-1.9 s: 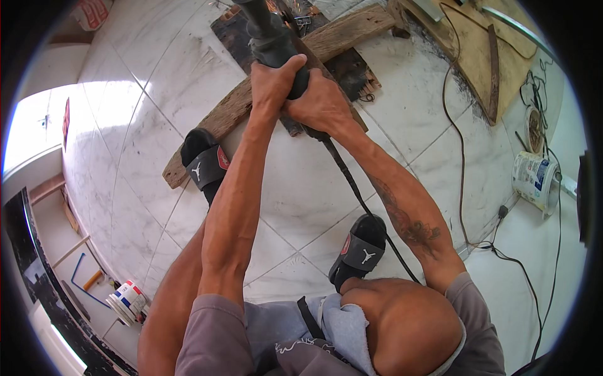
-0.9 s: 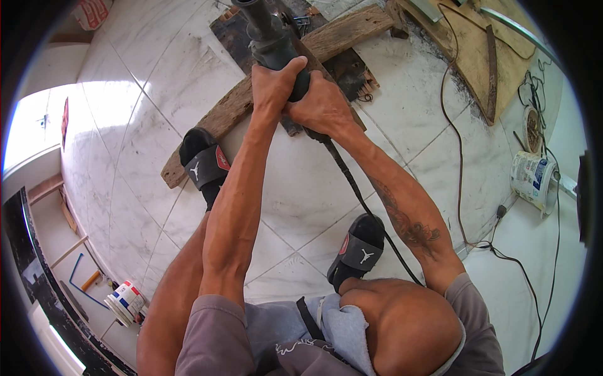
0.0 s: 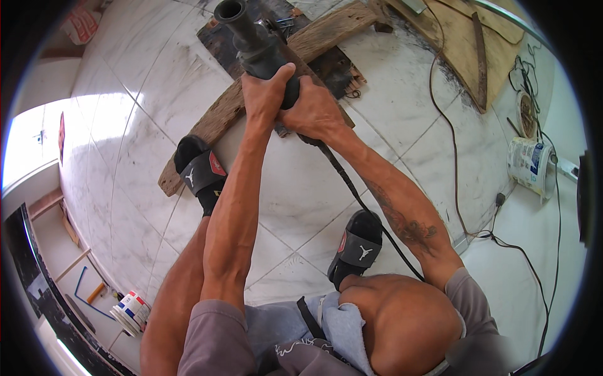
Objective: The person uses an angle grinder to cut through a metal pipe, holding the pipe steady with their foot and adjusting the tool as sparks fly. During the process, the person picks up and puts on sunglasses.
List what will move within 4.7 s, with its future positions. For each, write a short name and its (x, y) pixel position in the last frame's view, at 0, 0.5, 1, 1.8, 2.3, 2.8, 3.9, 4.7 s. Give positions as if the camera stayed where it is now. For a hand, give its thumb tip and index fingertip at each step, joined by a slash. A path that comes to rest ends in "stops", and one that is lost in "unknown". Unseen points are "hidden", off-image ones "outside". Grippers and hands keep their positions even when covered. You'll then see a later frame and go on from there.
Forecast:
dark corded angle grinder: (269, 65) (267, 66) (267, 65) (267, 66) (266, 68) (267, 70) (252, 67) (348, 48)
left hand: (292, 62)/(280, 60) (289, 63)/(277, 62) (288, 63)/(277, 63) (289, 63)/(277, 64) (289, 65)/(278, 67) (289, 67)/(279, 68) (275, 64)/(263, 64) unknown
right hand: (275, 112)/(301, 91) (276, 113)/(300, 93) (275, 114)/(299, 92) (273, 114)/(299, 93) (273, 115)/(298, 95) (274, 117)/(298, 97) (264, 116)/(289, 92) (344, 87)/(365, 74)

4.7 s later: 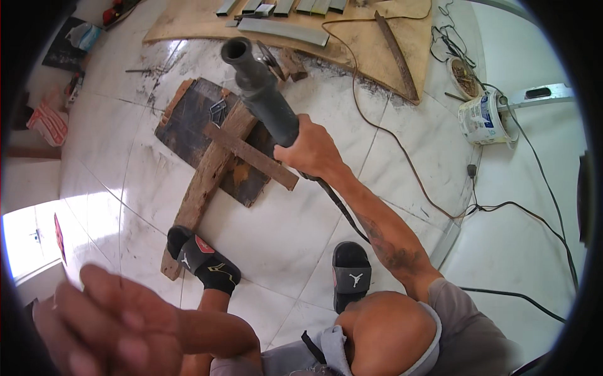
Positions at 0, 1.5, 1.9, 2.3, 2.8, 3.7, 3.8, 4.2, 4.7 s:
dark corded angle grinder: (273, 111) (364, 105) (332, 104) (329, 104) (326, 103) (337, 105) (339, 105) (359, 104) (357, 97)
black sunglasses: hidden (406, 209) (328, 250) (344, 247) (350, 216) (306, 247) (296, 244) (268, 258) (262, 239)
left hand: outside/(79, 359) (356, 140)/(390, 100) (310, 200)/(348, 184) (308, 226)/(379, 228) (328, 188)/(383, 190) (289, 208)/(330, 209) (277, 204)/(315, 203) (236, 230)/(274, 221) (224, 227)/(255, 205)
right hand: (280, 147)/(297, 127) (337, 140)/(351, 125) (332, 138)/(348, 126) (332, 139)/(348, 128) (331, 140)/(347, 127) (345, 137)/(360, 123) (347, 138)/(363, 121) (382, 124)/(386, 106) (376, 113)/(380, 94)

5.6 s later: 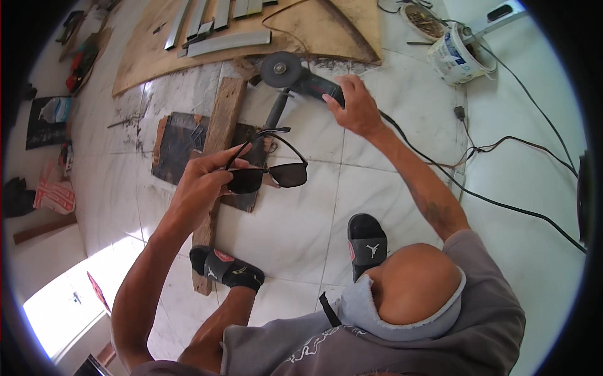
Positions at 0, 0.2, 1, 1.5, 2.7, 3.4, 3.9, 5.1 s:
dark corded angle grinder: (316, 86) (316, 88) (316, 88) (316, 88) (316, 88) (316, 88) (315, 86) (215, 194)
black sunglasses: (267, 172) (271, 162) (305, 162) (320, 161) (459, 29) hidden hidden hidden
left hand: (228, 172)/(245, 144) (233, 164)/(247, 135) (276, 151)/(290, 137) (287, 164)/(292, 139) (243, 221)/(248, 207) (252, 225)/(254, 216) (261, 221)/(265, 214) (208, 205)/(187, 196)
right hand: (326, 96)/(338, 76) (310, 126)/(299, 128) (313, 152)/(312, 158) (335, 159)/(329, 155) (460, 42)/(460, 38) (406, 44)/(408, 30) (332, 100)/(341, 78) (236, 217)/(246, 204)

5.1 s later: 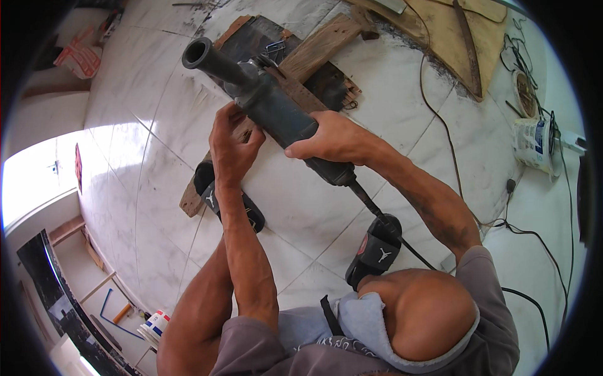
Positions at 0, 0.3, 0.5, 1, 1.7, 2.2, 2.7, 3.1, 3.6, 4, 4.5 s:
dark corded angle grinder: (281, 115) (276, 118) (273, 115) (275, 98) stops
left hand: (259, 122)/(241, 100) (253, 122)/(237, 105) (251, 119)/(235, 104) (289, 87)/(286, 89) stops
right hand: (294, 151)/(306, 144) (290, 155)/(304, 138) (288, 152)/(304, 135) (294, 139)/(302, 125) (283, 132)/(304, 111) (280, 132)/(302, 111) (281, 131)/(302, 113) (281, 132)/(302, 113) stops

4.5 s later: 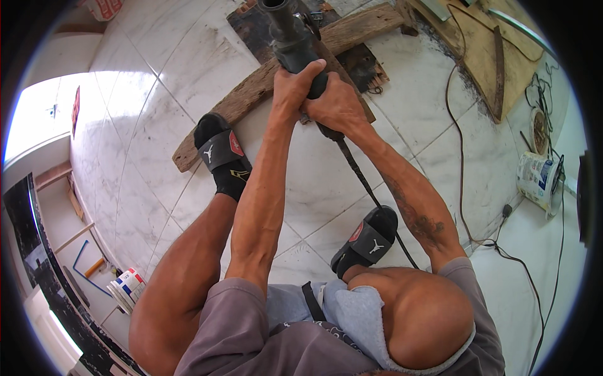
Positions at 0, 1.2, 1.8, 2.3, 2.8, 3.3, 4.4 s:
dark corded angle grinder: (300, 59) (302, 62) (303, 64) (304, 66) (305, 69) (307, 71) (309, 78)
left hand: (322, 59)/(313, 60) (325, 62)/(314, 62) (326, 64)/(316, 65) (326, 67)/(319, 67) (328, 69)/(318, 69) (328, 72)/(321, 71) (333, 80)/(323, 78)
right hand: (304, 101)/(328, 86) (304, 104)/(328, 89) (306, 106)/(330, 92) (307, 108)/(332, 93) (308, 109)/(332, 95) (310, 113)/(333, 99) (313, 121)/(336, 104)

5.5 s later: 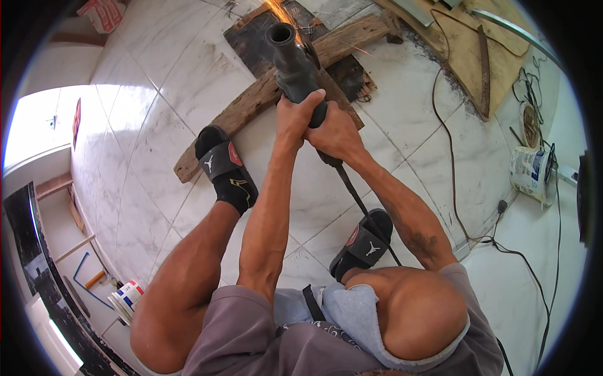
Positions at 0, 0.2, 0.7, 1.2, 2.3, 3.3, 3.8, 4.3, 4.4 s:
dark corded angle grinder: (300, 87) (295, 79) (287, 62) (278, 73) (285, 77) stops
left hand: (321, 89)/(314, 89) (315, 79)/(310, 81) (307, 62)/(301, 65) (299, 68)/(293, 69) (306, 70)/(299, 72) stops
right hand: (303, 128)/(325, 113) (299, 118)/(321, 105) (292, 103)/(313, 88) (296, 114)/(313, 93) (306, 115)/(322, 94) stops

